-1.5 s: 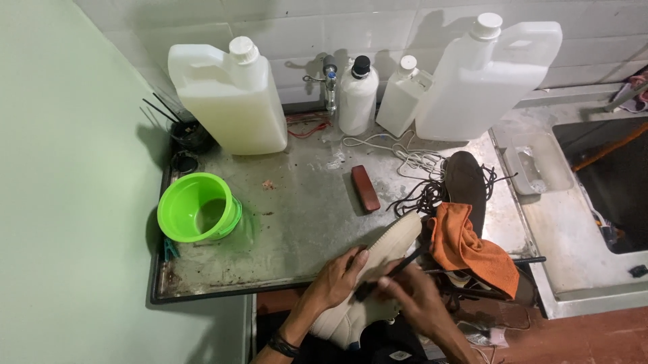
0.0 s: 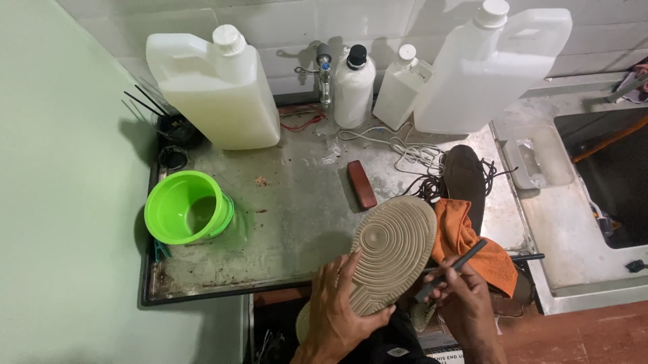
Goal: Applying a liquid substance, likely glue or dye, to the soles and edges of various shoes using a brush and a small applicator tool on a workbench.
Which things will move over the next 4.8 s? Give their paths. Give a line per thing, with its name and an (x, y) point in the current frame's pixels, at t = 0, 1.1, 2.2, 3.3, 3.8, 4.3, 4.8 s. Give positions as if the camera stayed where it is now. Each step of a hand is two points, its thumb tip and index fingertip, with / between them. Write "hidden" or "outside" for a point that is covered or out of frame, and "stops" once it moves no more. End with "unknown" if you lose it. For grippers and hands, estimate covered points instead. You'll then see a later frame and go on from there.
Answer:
beige sneaker: (377, 268) (360, 273) (362, 276) stops
black long-handled brush: (452, 270) (426, 262) (431, 266) (428, 267) (423, 270) (427, 263) (430, 260)
left hand: (392, 309)/(358, 250) (378, 290)/(348, 237) (382, 294)/(356, 244) stops
right hand: (446, 271)/(441, 268) (414, 267)/(411, 264) (412, 271)/(414, 267) (413, 272)/(413, 267) (411, 272)/(413, 267) (410, 268)/(411, 265) (410, 267)/(412, 262)

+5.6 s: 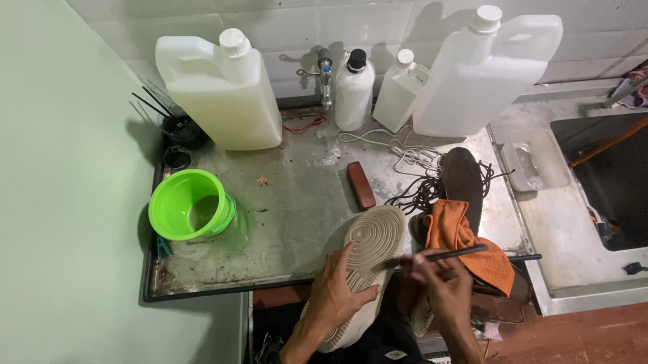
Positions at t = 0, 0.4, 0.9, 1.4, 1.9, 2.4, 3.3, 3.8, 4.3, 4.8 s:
beige sneaker: (360, 275) (361, 276) (361, 276) (361, 276) (361, 277) (362, 276) (361, 276) (355, 274) (359, 268) (368, 263)
black long-handled brush: (430, 258) (429, 261) (423, 262) (411, 270) (423, 266) (430, 264) (423, 268) (458, 266) (467, 266) (469, 269)
left hand: (379, 288)/(353, 242) (379, 289)/(353, 242) (380, 288)/(353, 242) (381, 290)/(353, 241) (380, 289)/(354, 242) (378, 288)/(354, 241) (377, 289)/(354, 241) (342, 263)/(336, 232) (338, 337)/(370, 307) (357, 295)/(331, 223)
right hand: (415, 263)/(416, 259) (416, 263)/(417, 259) (409, 266)/(409, 262) (394, 272)/(395, 274) (407, 269)/(407, 266) (414, 267)/(414, 265) (405, 270)/(406, 269) (443, 260)/(442, 262) (461, 258)/(461, 269) (464, 262)/(464, 272)

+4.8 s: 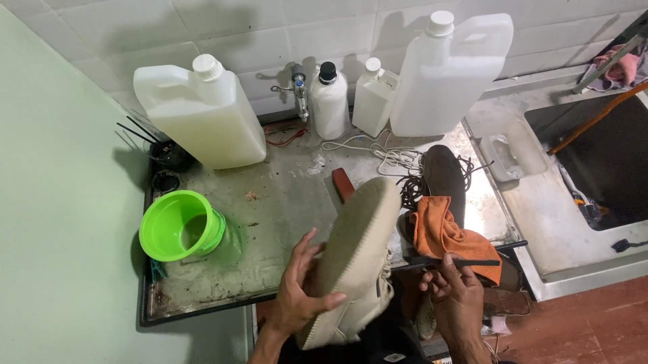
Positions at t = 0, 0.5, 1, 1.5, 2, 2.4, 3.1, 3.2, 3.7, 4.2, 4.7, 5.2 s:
beige sneaker: (351, 265) (331, 255) (346, 265) (423, 243) (467, 228) (479, 236) (435, 256) (424, 257) (383, 260) (401, 242) (444, 225) (417, 237)
black long-handled brush: (453, 262) (461, 269) (465, 256) (532, 246) (576, 246) (584, 253) (553, 275) (550, 274) (542, 264) (510, 233) (496, 225) (461, 227)
left hand: (342, 297)/(313, 231) (343, 297)/(308, 242) (358, 299)/(324, 242) (434, 278)/(396, 222) (480, 254)/(425, 200) (491, 257)/(433, 206) (443, 279)/(394, 225) (432, 281)/(383, 228) (390, 287)/(342, 236) (413, 266)/(362, 220) (459, 249)/(404, 207) (438, 261)/(379, 223)
right hand: (447, 255)/(448, 265) (451, 267)/(450, 259) (452, 256)/(452, 251) (518, 244)/(517, 242) (565, 242)/(560, 241) (572, 250)/(567, 249) (540, 271)/(536, 268) (537, 270)/(532, 267) (530, 258)/(519, 254) (502, 232)/(490, 232) (483, 233)/(481, 231) (444, 245)/(442, 243)

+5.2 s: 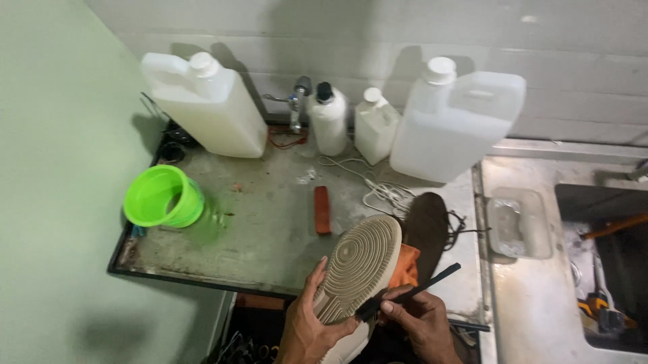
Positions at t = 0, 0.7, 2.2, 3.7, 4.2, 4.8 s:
beige sneaker: (350, 285) (217, 283) (202, 272) (218, 281) stops
black long-handled brush: (409, 292) (300, 262) (145, 173) (274, 281) (273, 282) (288, 272)
left hand: (357, 319)/(323, 255) (221, 313)/(204, 259) (195, 301)/(205, 244) (214, 283)/(219, 234) stops
right hand: (383, 303)/(383, 300) (281, 269)/(280, 266) (137, 175)/(145, 184) (274, 280)/(270, 279) (277, 276)/(271, 278) (282, 273)/(276, 274)

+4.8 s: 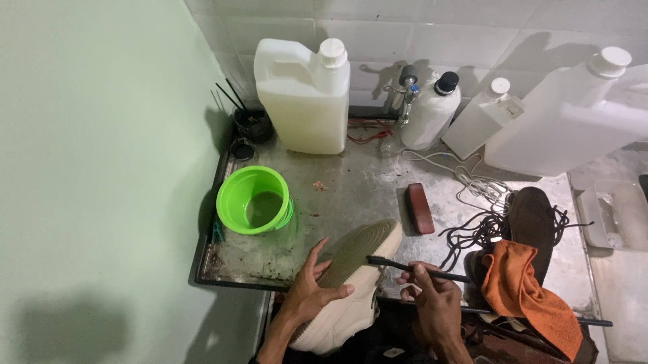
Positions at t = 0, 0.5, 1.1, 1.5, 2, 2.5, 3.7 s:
black long-handled brush: (417, 270) (419, 269) (401, 280) (420, 268) (418, 268) (407, 271) (415, 265)

